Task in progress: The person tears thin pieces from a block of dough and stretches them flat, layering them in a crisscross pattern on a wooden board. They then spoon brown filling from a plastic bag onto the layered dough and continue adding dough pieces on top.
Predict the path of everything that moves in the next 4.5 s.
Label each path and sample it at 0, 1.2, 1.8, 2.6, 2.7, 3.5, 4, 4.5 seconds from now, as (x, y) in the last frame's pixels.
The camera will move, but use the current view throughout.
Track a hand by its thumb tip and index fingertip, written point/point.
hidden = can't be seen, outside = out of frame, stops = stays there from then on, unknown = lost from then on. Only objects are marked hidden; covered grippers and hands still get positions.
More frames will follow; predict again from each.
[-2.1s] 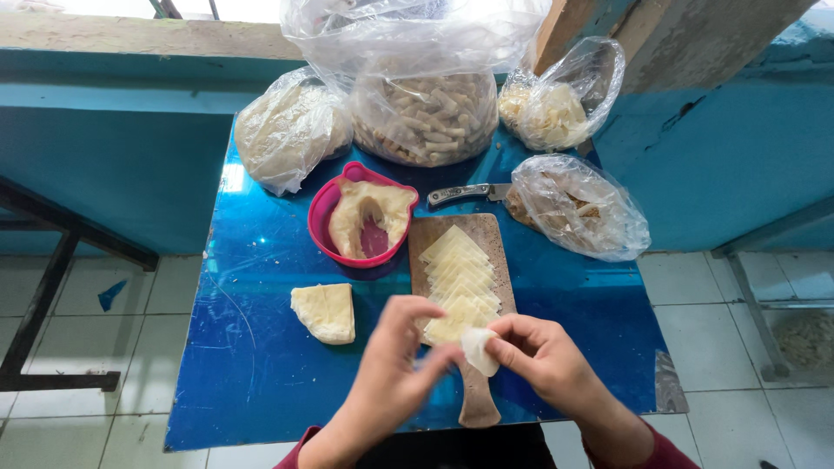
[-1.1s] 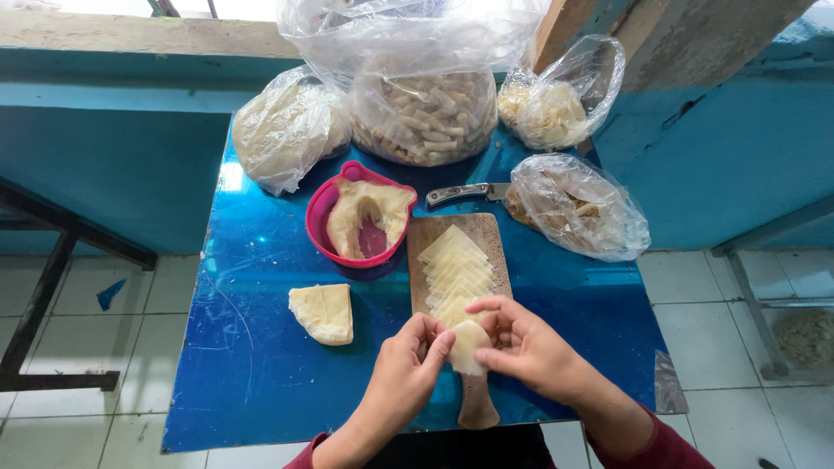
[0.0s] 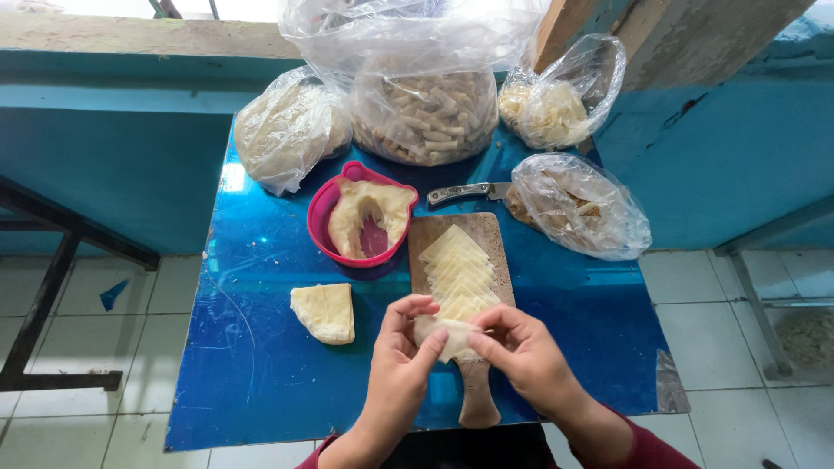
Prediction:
thin dough wrapper sheet: (450, 339) (472, 348) stops
wedge-shaped stack of dough sheets: (326, 313) (326, 313) (322, 306) (290, 126) (290, 128) hidden hidden hidden
plastic bag of dough sheets: (292, 132) (292, 132) (292, 132) (280, 119) (280, 120) (290, 142) (292, 133) (298, 131)
left hand: (443, 335)/(430, 299) (436, 327)/(424, 292) (337, 308)/(316, 288) (303, 118)/(274, 101) (305, 104)/(278, 87) (324, 206)/(316, 203) (314, 192)/(312, 190) (300, 153)/(233, 80)
right hand: (472, 341)/(471, 332) (494, 359)/(502, 337) (484, 314)/(489, 293) (307, 101)/(296, 87) (316, 101)/(295, 86) (371, 190)/(355, 194) (399, 218)/(382, 205) (397, 221)/(385, 212)

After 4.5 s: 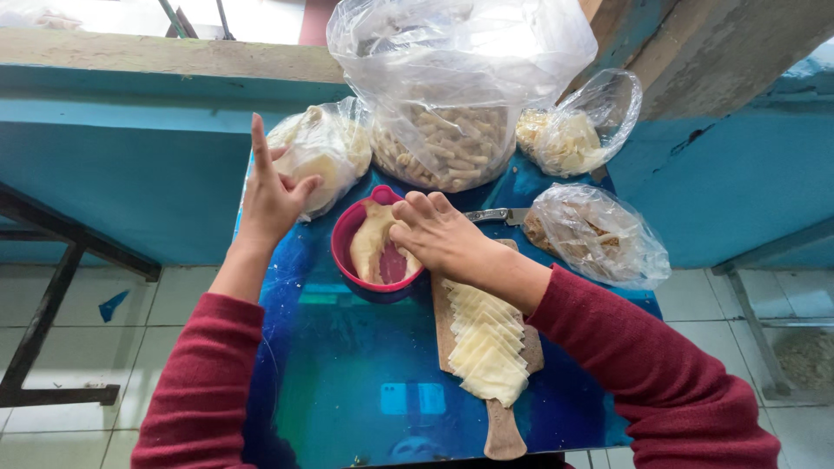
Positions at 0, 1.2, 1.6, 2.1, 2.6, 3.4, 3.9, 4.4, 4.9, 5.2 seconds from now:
left hand: (320, 176)/(258, 105) (293, 167)/(339, 177) (279, 209)/(278, 213) (494, 428)/(501, 395) (478, 381)/(477, 363) (479, 377)/(473, 372) (478, 378)/(470, 373) (476, 376)/(468, 369) (476, 379)/(471, 372) (473, 374)/(472, 343)
right hand: (412, 244)/(401, 235) (407, 247)/(401, 242) (492, 287)/(463, 275) (541, 357)/(498, 339) (519, 372)/(507, 337) (497, 364)/(483, 318) (493, 364)/(480, 312) (502, 357)/(494, 306) (505, 377)/(499, 326) (514, 368)/(500, 324)

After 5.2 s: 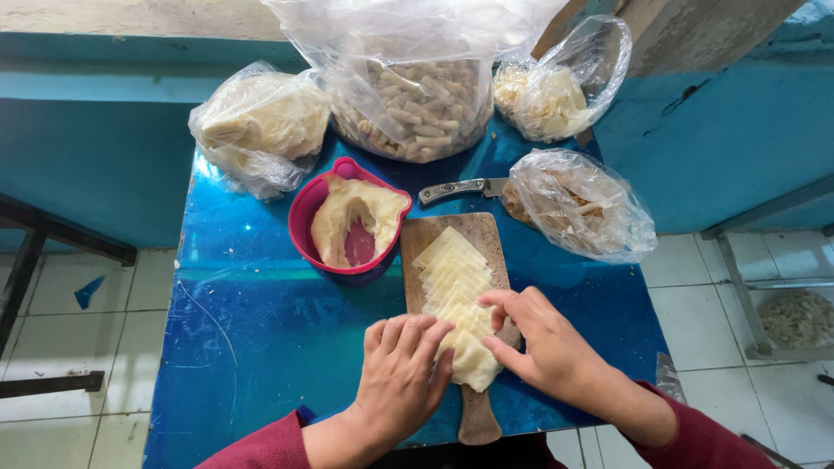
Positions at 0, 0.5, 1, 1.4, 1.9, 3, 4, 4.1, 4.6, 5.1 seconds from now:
left hand: (449, 354)/(447, 322) (447, 345)/(437, 289) stops
right hand: (492, 345)/(477, 301) (516, 336)/(469, 315) (503, 329)/(454, 311) (508, 265)/(450, 254) (465, 233)/(434, 219) (457, 262)/(432, 254) (489, 298)/(444, 280) (490, 284)/(444, 265) (486, 259)/(445, 244) (490, 247)/(437, 243)

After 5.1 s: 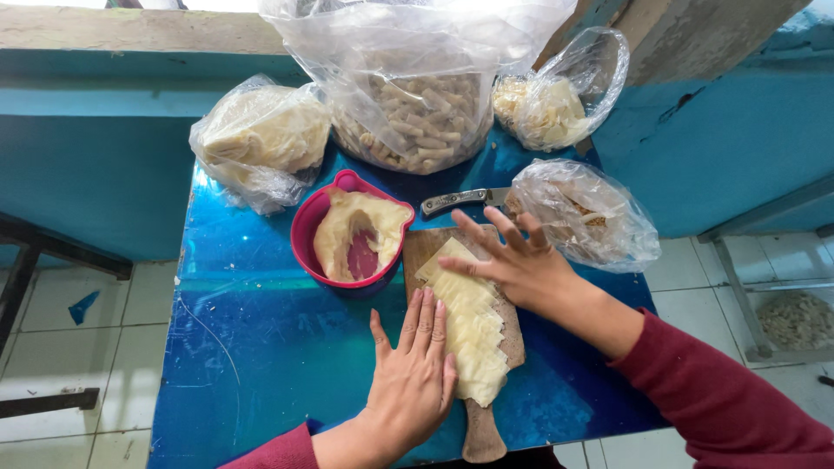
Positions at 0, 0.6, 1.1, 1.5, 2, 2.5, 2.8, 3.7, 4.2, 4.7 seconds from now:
left hand: (450, 358)/(437, 301) (451, 358)/(436, 301) (449, 356)/(436, 301) (424, 220)/(421, 206) (453, 145)/(463, 141) (262, 104)/(282, 102) (327, 172)/(356, 182) (443, 326)/(430, 271) (446, 339)/(435, 284) (447, 337)/(434, 285)
right hand: (492, 257)/(439, 253) (496, 269)/(445, 261) (492, 250)/(455, 237) (350, 395)/(339, 356) (376, 276)/(340, 245) (370, 365)/(375, 311) (429, 304)/(434, 267) (492, 252)/(448, 236) (513, 327)/(457, 316) (552, 354)/(482, 354)

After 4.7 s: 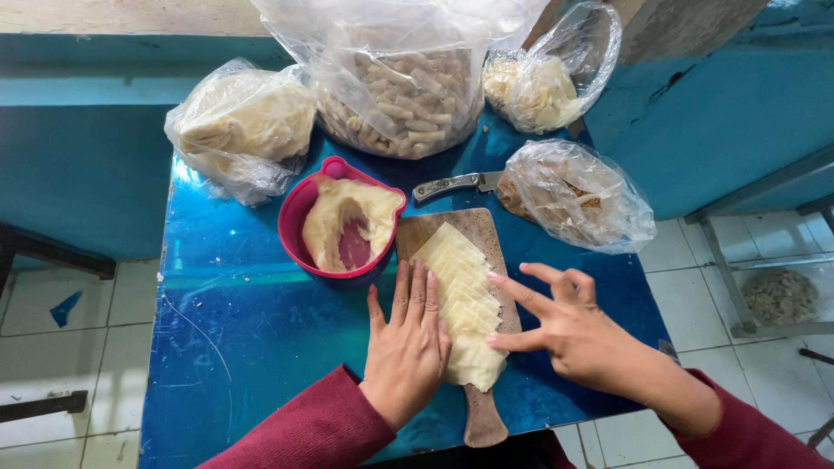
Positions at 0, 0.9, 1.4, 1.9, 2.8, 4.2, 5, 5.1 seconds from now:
plastic bag of brown filling: (575, 195) (575, 195) (575, 195) (575, 195) (563, 190) (532, 205) (553, 203) (553, 203)
left hand: (443, 325)/(428, 273) (444, 325)/(427, 271) (441, 324)/(426, 270) (439, 324)/(425, 271) (446, 306)/(448, 259) (533, 275)/(530, 240) (493, 131)/(502, 96) (456, 63)/outside
right hand: (548, 338)/(479, 340) (530, 331)/(482, 333) (512, 320)/(457, 310) (527, 263)/(472, 256) (598, 199)/(588, 182) (521, 194)/(525, 178) (563, 192)/(568, 189) (569, 191)/(572, 190)

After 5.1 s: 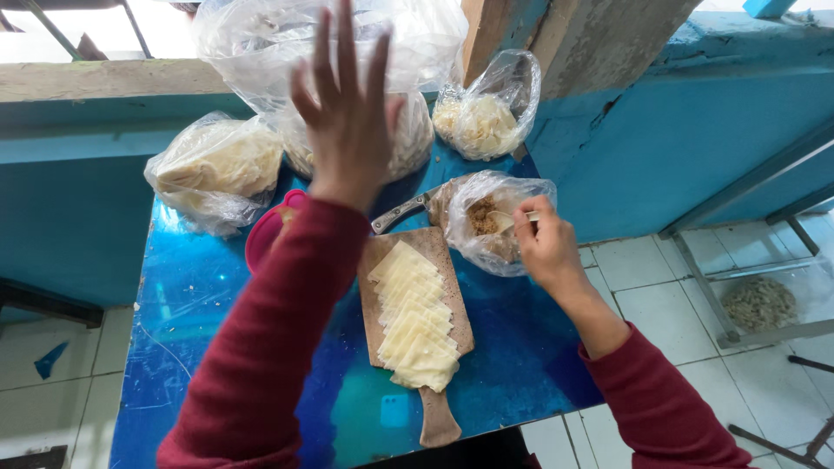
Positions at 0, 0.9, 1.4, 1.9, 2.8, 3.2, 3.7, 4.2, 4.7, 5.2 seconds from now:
small white plastic spoon: (512, 219) (532, 217) (475, 340) (461, 367) (499, 232) stops
left hand: (400, 108)/(384, 44) (404, 269)/(394, 250) (408, 376)/(391, 376) (413, 385)/(396, 385) (408, 385)/(398, 378) (406, 383)/(397, 377) (414, 381)/(398, 376) (402, 382)/(391, 375) (404, 389)/(394, 389) (426, 383)/(420, 361)
right hand: (517, 211)/(521, 211) (560, 207)/(554, 211) (510, 324)/(501, 328) (479, 386)/(477, 376) (509, 268)/(512, 242) (459, 373)/(464, 364) (455, 373)/(463, 359) (450, 374)/(460, 345) (447, 372)/(458, 336) (446, 369)/(460, 331)

